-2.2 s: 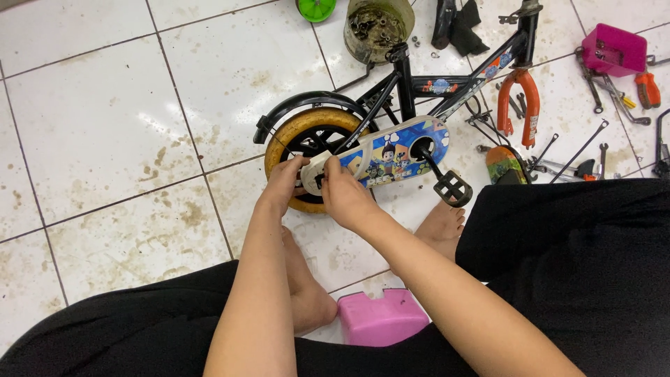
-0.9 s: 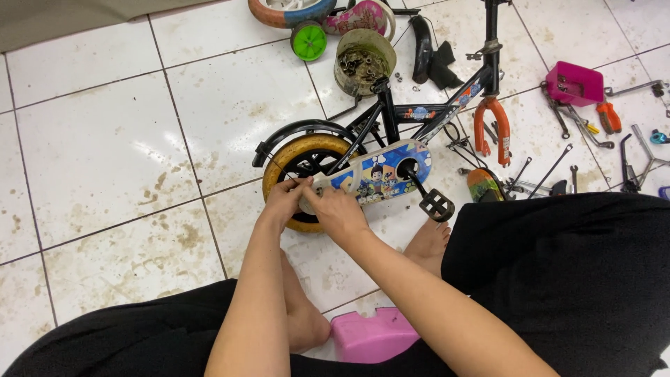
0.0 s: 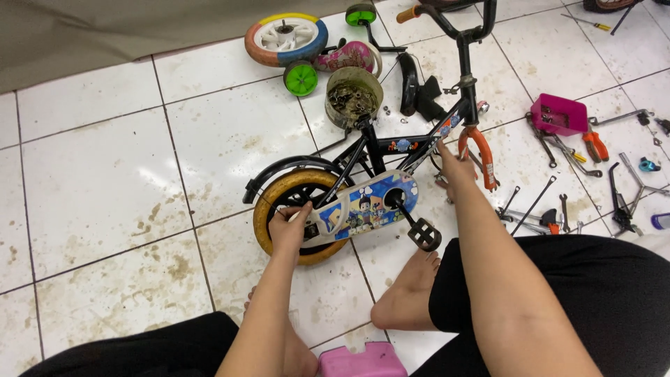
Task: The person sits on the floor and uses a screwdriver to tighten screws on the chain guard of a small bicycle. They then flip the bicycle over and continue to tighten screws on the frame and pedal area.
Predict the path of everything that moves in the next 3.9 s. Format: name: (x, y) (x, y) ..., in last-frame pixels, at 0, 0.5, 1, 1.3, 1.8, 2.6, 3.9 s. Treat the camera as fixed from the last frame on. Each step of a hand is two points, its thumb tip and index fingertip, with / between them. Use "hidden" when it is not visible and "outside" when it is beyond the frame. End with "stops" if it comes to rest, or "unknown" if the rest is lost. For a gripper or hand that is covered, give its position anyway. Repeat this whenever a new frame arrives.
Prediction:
small black children's bicycle: (377, 162) (372, 165) (361, 153) (388, 153) (405, 153) (370, 162) (368, 168)
left hand: (311, 202)/(303, 210) (301, 209)/(291, 218) (284, 201)/(273, 206) (310, 193)/(296, 197) (321, 188)/(308, 194) (290, 199)/(277, 207) (285, 201)/(287, 206)
right hand: (437, 142)/(459, 161) (438, 119)/(444, 149) (468, 89)/(452, 118) (502, 96)/(480, 121) (520, 106)/(494, 128) (451, 109)/(449, 139) (463, 144)/(451, 142)

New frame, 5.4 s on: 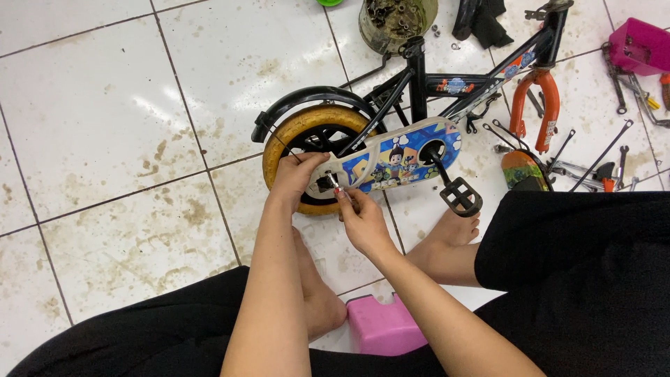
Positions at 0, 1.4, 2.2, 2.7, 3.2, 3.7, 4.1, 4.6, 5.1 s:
small black children's bicycle: (418, 107) (417, 109) (417, 110) (418, 109) (418, 109) (419, 112) (419, 111) (419, 110) (401, 89)
short red-handled screwdriver: (337, 188) hidden hidden hidden (331, 187) (438, 129) (530, 80) hidden hidden
left hand: (334, 154)/(331, 157) (328, 156)/(323, 160) (327, 157)/(322, 162) (326, 158)/(322, 162) (329, 158)/(323, 161) (328, 158)/(324, 162) (327, 155)/(323, 163) (305, 134)/(312, 154) (235, 119)/(244, 133)
right hand: (339, 192)/(335, 198) (323, 189)/(332, 187) (319, 192)/(323, 177) (333, 196)/(323, 175) (334, 194)/(316, 179) (354, 199)/(331, 167) (494, 79)/(505, 89) (521, 49)/(522, 80) outside/(532, 25)

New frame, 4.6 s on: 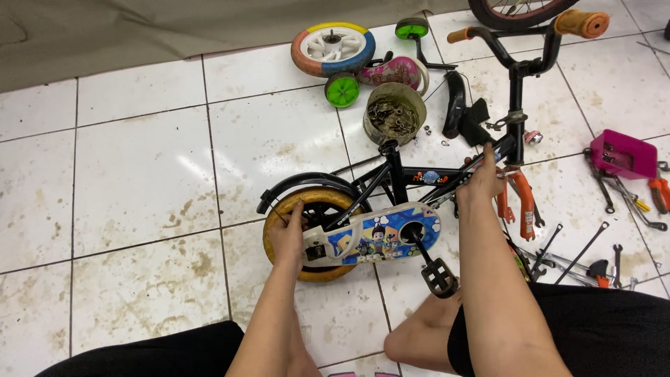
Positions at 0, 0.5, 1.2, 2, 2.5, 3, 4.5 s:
small black children's bicycle: (399, 193) (379, 176) (460, 180) (347, 176) (350, 175) (351, 172) (349, 169)
left hand: (299, 204)/(304, 222) (242, 189)/(250, 199) (351, 195)/(338, 211) (243, 209)/(242, 212) (260, 223)/(237, 215) (261, 223)/(234, 222) (257, 217)/(256, 216)
right hand: (487, 152)/(493, 175) (498, 115)/(491, 135) (629, 123)/(615, 146) (459, 114)/(459, 128) (462, 117)/(465, 131) (460, 116)/(463, 130) (456, 116)/(457, 123)

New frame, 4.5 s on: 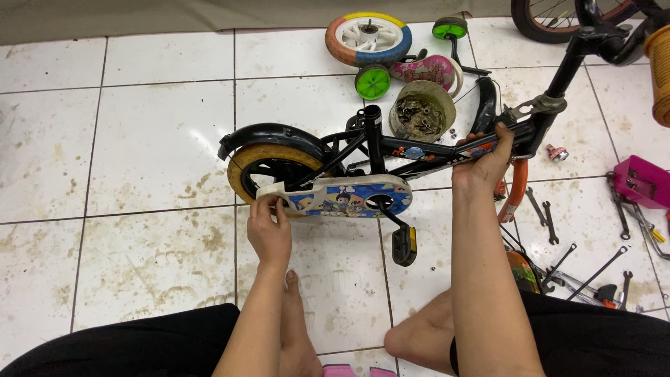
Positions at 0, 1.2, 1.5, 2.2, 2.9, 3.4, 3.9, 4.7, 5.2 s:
small black children's bicycle: (377, 163) (486, 192) (429, 179) (415, 174) (422, 189) (353, 188) (368, 191) (367, 195) (376, 189)
short red-handled screwdriver: (482, 150) (640, 185) (554, 165) (535, 160) hidden hidden hidden (457, 208) (518, 251)
left hand: (277, 201)/(277, 199) (319, 142)/(334, 136) (297, 132)/(316, 126) (261, 124)/(295, 116) (305, 123)/(333, 121) (353, 170)/(348, 166) (378, 188)/(367, 177) (376, 201)/(365, 187) (380, 198)/(364, 181)
right hand: (494, 123)/(492, 131) outside/(665, 169) (588, 137)/(571, 149) (565, 130)/(552, 141) (580, 141)/(566, 150) (456, 131)/(451, 136) (466, 145)/(459, 148) (455, 188)/(457, 224) (512, 257)/(505, 249)

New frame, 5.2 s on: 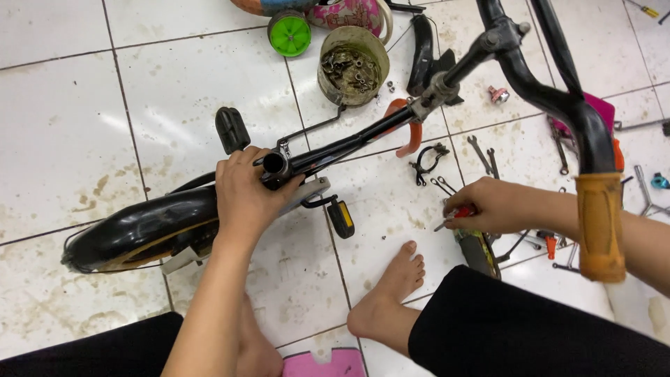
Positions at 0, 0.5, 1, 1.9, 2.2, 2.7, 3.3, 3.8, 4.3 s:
small black children's bicycle: (293, 174) (296, 158) (298, 155) (303, 154) (300, 155) (301, 155) (301, 154) (307, 156) (314, 153)
short red-handled screwdriver: (456, 216) (362, 172) (353, 169) (350, 165) (342, 165) (353, 166) (349, 162) (351, 173) (362, 160)
left hand: (300, 183)/(276, 167) (303, 177)/(286, 159) (301, 170)/(287, 159) (307, 171)/(289, 157) (306, 171)/(288, 158) (306, 172)/(288, 159) (306, 171)/(288, 157) (315, 172)/(289, 162) (316, 168)/(289, 165)
right hand: (450, 224)/(445, 214) (363, 178)/(362, 165) (358, 168)/(355, 166) (349, 169)/(350, 165) (342, 174)/(340, 158) (355, 166)/(352, 168) (346, 167)/(344, 160) (353, 161)/(353, 184) (366, 166)/(368, 154)

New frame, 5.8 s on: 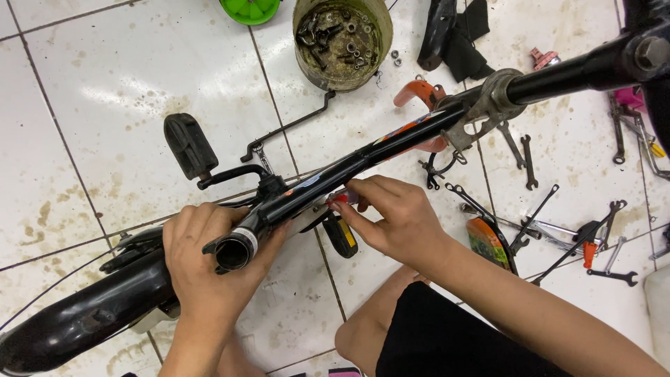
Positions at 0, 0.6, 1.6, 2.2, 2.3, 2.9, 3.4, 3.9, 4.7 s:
small black children's bicycle: (281, 201) (279, 200) (278, 205) (280, 204) (282, 204) (280, 197) (254, 185) (240, 142) (240, 151)
short red-handled screwdriver: (338, 200) (335, 207) (341, 202) (338, 205) (340, 205) (381, 206) (445, 206) stops
small metal screw: (384, 253) (384, 253) (384, 253) (384, 253) (384, 253) (384, 253) (367, 230) (349, 205) (306, 193)
left hand: (285, 220)/(248, 224) (286, 222)/(247, 225) (287, 226)/(248, 231) (291, 227)/(249, 230) (289, 227)/(247, 232) (292, 221)/(240, 233) (274, 187)/(224, 201) (219, 123)/(166, 147) (193, 133)/(167, 142)
right hand: (337, 206)/(345, 191) (339, 223)/(343, 200) (349, 216)/(348, 194) (333, 214)/(358, 216) (337, 220)/(350, 213) (386, 215)/(383, 204) (382, 259)/(380, 254) (348, 210)/(346, 198) (310, 197)/(306, 192)

